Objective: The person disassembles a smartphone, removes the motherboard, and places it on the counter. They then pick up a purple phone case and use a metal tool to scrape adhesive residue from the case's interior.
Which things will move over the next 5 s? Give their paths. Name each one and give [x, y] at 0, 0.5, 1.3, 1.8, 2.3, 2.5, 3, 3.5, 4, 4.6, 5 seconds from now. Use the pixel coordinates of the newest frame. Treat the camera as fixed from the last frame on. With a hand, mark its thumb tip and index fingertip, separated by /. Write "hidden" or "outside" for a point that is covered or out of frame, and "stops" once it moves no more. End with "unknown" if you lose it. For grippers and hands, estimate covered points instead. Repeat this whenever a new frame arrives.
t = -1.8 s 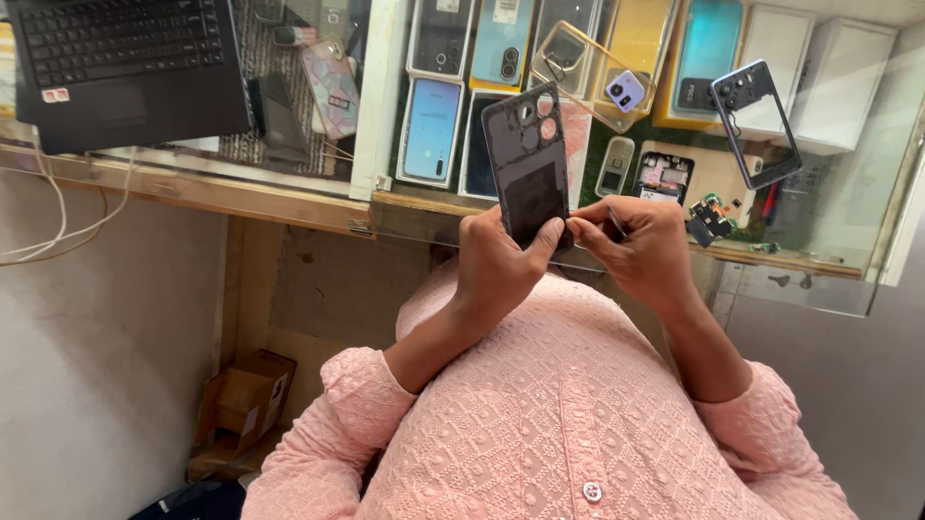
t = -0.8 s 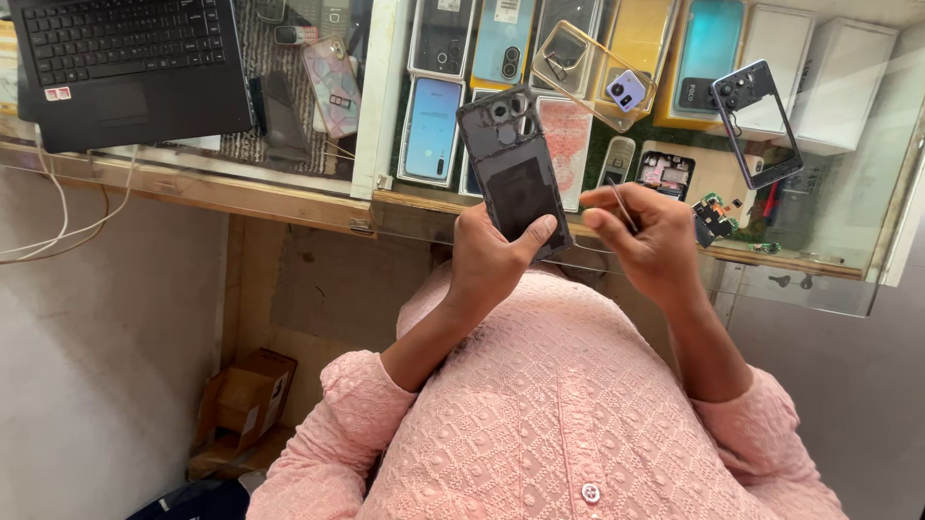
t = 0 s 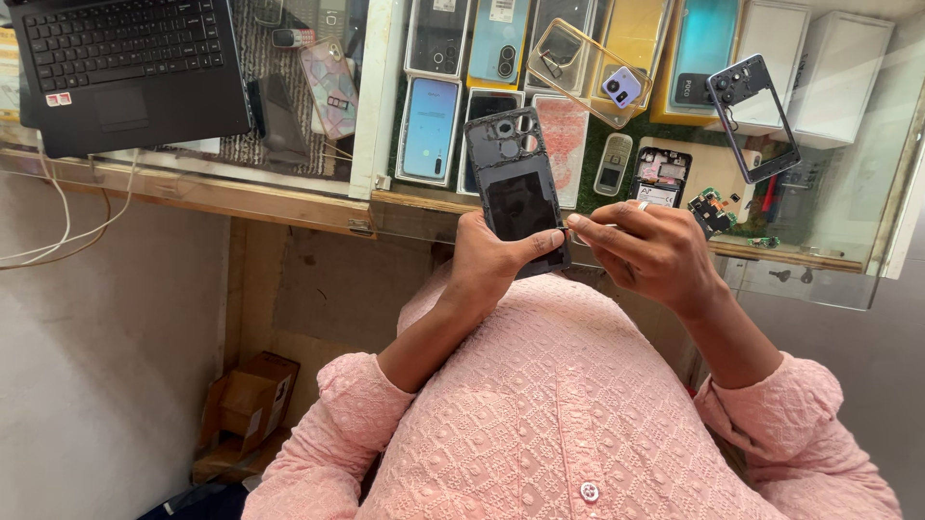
dark phone back cover: [516, 191] [515, 194] [535, 204] [517, 199] [520, 197] [517, 194] [518, 195] [519, 196] [517, 191] stops
right hand: [584, 237]/[569, 221] [561, 250]/[574, 234] [568, 249]/[588, 271] [589, 249]/[597, 238] [597, 245]/[596, 230] [592, 252]/[596, 233] [595, 243]/[597, 225] [595, 238]/[601, 225] [590, 242]/[592, 226] [599, 236]/[596, 223] [595, 244]/[590, 229]

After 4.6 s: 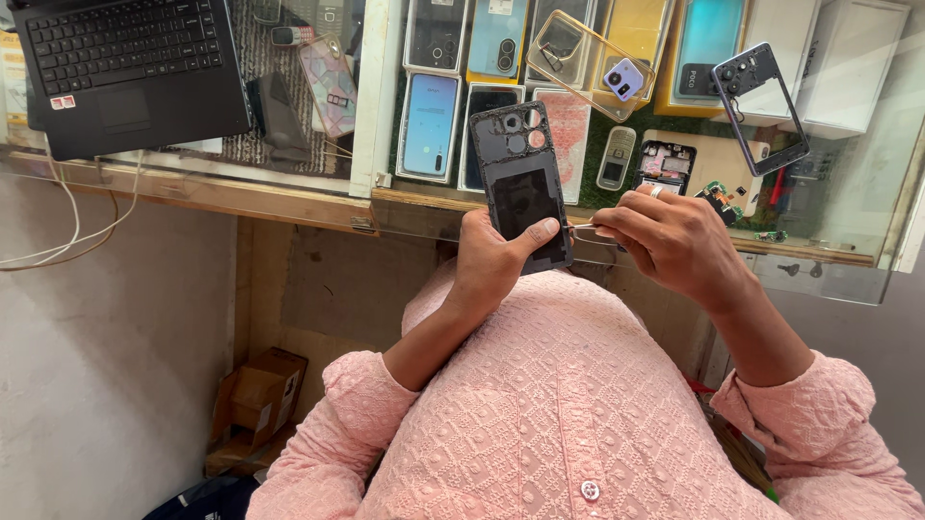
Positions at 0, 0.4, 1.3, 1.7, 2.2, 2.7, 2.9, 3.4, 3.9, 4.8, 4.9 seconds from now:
dark phone back cover: [520, 186] [521, 185] [524, 184] [518, 182] [521, 183] [518, 181] [523, 187] [523, 186] [539, 199] [527, 191] [528, 191]
left hand: [553, 224]/[555, 217] [554, 224]/[555, 216] [564, 237]/[559, 225] [559, 230]/[562, 214] [558, 233]/[559, 219] [558, 231]/[557, 219] [564, 233]/[563, 221] [565, 236]/[565, 224] [571, 245]/[567, 234] [569, 246]/[570, 227] [567, 247]/[570, 226]
right hand: [602, 232]/[599, 219] [598, 240]/[593, 226] [587, 242]/[588, 226] [605, 222]/[602, 212] [592, 229]/[594, 221] [586, 229]/[580, 215] [584, 232]/[581, 222] [592, 230]/[586, 222] [599, 248]/[593, 245] [608, 242]/[595, 230] [598, 252]/[595, 233]

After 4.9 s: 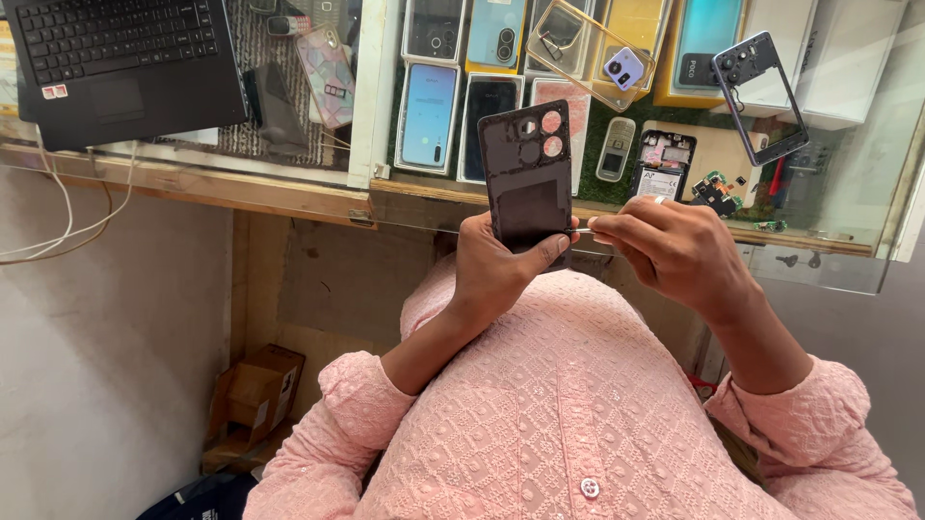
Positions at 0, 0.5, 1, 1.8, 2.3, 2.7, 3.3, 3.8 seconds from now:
left hand: [567, 237]/[569, 217] [556, 235]/[564, 213] [549, 228]/[558, 205] [551, 229]/[560, 208] [549, 227]/[559, 206] [550, 229]/[560, 208] [549, 229]/[556, 206] [546, 224]/[553, 203]

